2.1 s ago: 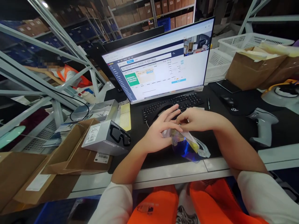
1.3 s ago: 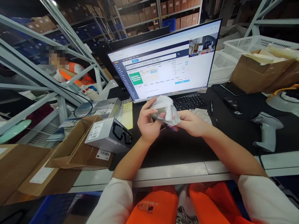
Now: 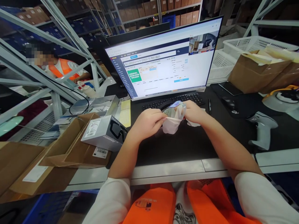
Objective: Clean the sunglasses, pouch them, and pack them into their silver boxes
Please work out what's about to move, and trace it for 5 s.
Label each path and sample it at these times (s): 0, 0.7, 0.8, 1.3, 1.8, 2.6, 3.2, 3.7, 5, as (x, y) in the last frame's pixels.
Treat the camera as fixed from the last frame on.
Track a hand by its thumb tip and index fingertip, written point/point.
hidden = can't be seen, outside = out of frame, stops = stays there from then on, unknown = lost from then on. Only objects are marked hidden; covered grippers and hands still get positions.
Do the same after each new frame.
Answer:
white protective sleeve: (172, 123) (170, 128) (170, 130) (167, 137) (193, 114) (201, 130) (193, 122) (191, 126) (199, 119)
black zippered sunglasses case: (167, 107) (167, 107) (167, 107) (167, 107) (171, 114) (172, 116) (166, 118) stops
small clear plastic packet: hidden hidden hidden hidden hidden (174, 122) (160, 105) (169, 112) hidden
left hand: (166, 118)/(167, 119) (163, 120)/(160, 123) (163, 121)/(160, 124) (172, 118)/(171, 118) (164, 114)/(165, 114) (170, 120)/(174, 119) (159, 104)/(160, 104) (171, 110)/(167, 109) (181, 118)/(177, 107)
right hand: (176, 109)/(181, 114) (175, 115)/(183, 119) (173, 110)/(182, 115) (161, 130)/(163, 127) (183, 101)/(184, 109) (180, 119)/(186, 126) (178, 108)/(180, 115) (173, 109)/(177, 114) (186, 96)/(182, 105)

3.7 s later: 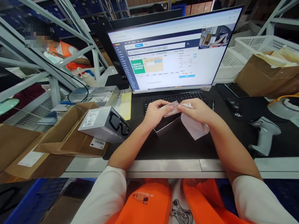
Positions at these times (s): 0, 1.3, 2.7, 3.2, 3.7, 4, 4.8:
white protective sleeve: (194, 125) (203, 119) (183, 131) (185, 130) (185, 131) (181, 135) (161, 138)
grey pouch with blue drawstring: hidden hidden outside outside outside (264, 67) (182, 114)
left hand: (174, 106)/(170, 105) (184, 116)/(180, 104) (177, 109)/(174, 120) (181, 110)/(177, 122) (183, 109)/(179, 118) (187, 117)/(175, 121) (179, 118)/(170, 121)
right hand: (177, 106)/(180, 111) (193, 93)/(187, 102) outside outside unknown

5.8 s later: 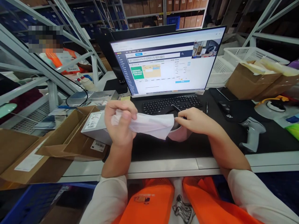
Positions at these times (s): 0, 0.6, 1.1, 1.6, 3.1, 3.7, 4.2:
white protective sleeve: (149, 124) (158, 124) (155, 117) (150, 112) (164, 113) (172, 113) (174, 114)
grey pouch with blue drawstring: (179, 133) (174, 127) (180, 131) (169, 124) (180, 122) (190, 130) (190, 127)
left hand: (129, 113)/(126, 111) (157, 116)/(154, 113) (144, 96)/(139, 98) (138, 95)/(137, 101) (170, 112)/(162, 107) (163, 107)/(167, 105) (167, 112)/(173, 106)
right hand: (177, 119)/(185, 125) (171, 122)/(171, 123) (170, 118)/(168, 119) (162, 119)/(162, 115) (173, 111)/(164, 102) (178, 99)/(170, 99) (179, 97)/(172, 100)

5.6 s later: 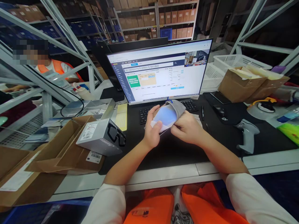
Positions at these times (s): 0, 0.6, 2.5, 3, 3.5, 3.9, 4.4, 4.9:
grey pouch with blue drawstring: (177, 110) (180, 116) (172, 128) (157, 149) (180, 143) (197, 111) (200, 102) (207, 105)
black zippered sunglasses case: hidden hidden (155, 130) (155, 130) (155, 130) (168, 120) (159, 112) (176, 146)
silver inner box tray: (159, 137) (159, 137) (159, 137) (159, 137) (159, 137) (167, 128) (162, 126) (162, 126)
left hand: (162, 121)/(159, 106) (171, 120)/(172, 116) (147, 113)/(134, 123) (151, 112)/(155, 122) (150, 114)/(157, 118) (168, 130)/(163, 128) (156, 122)/(151, 124) (176, 155)/(174, 156)
right hand: (172, 125)/(176, 132) (184, 116)/(185, 116) (188, 109)/(202, 114) (160, 153)/(153, 116) (168, 122)/(166, 125) (204, 87)/(205, 95) (216, 86)/(217, 82) (228, 91)/(230, 89)

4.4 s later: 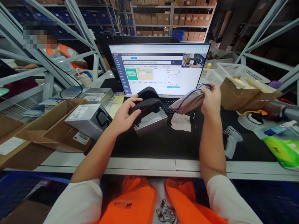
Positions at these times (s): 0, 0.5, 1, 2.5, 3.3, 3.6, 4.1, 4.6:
grey pouch with blue drawstring: (188, 102) (186, 102) (158, 141) (156, 140) (158, 143) (158, 143) hidden hidden
black zippered sunglasses case: (146, 105) (159, 140) (160, 143) (161, 141) (160, 146) (158, 146) (153, 146) (151, 146)
left hand: (140, 113)/(134, 114) (156, 147)/(155, 149) (153, 152)/(151, 134) (154, 154)/(152, 146) (149, 146)/(152, 147) (151, 156)/(148, 150) (146, 149)/(142, 143) (149, 148)/(150, 133)
right hand: (204, 88)/(206, 85) (206, 92)/(207, 90) (174, 132)/(177, 131) (176, 137)/(174, 132) (162, 153)/(166, 150) (163, 156)/(158, 135) (161, 156)/(156, 135) (154, 155)/(149, 137)

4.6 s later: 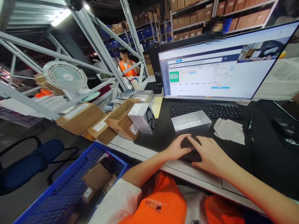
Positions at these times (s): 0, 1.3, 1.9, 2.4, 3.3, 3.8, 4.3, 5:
black zippered sunglasses case: (192, 149) (198, 146) (194, 147) (190, 142) (197, 142) (199, 141) (199, 123) (190, 115)
left hand: (191, 151)/(191, 135) (200, 141)/(195, 149) (196, 144)/(193, 146) (191, 145)/(192, 144) (195, 156)/(198, 137) (194, 148)/(195, 140) (198, 136)/(188, 125) (177, 117)/(175, 110)
right hand: (195, 160)/(190, 139) (200, 155)/(194, 135) (196, 143)/(195, 143) (192, 137)/(191, 142) (199, 126)/(197, 133) (205, 127)/(207, 134) (216, 107)/(205, 116) (203, 109)/(202, 105)

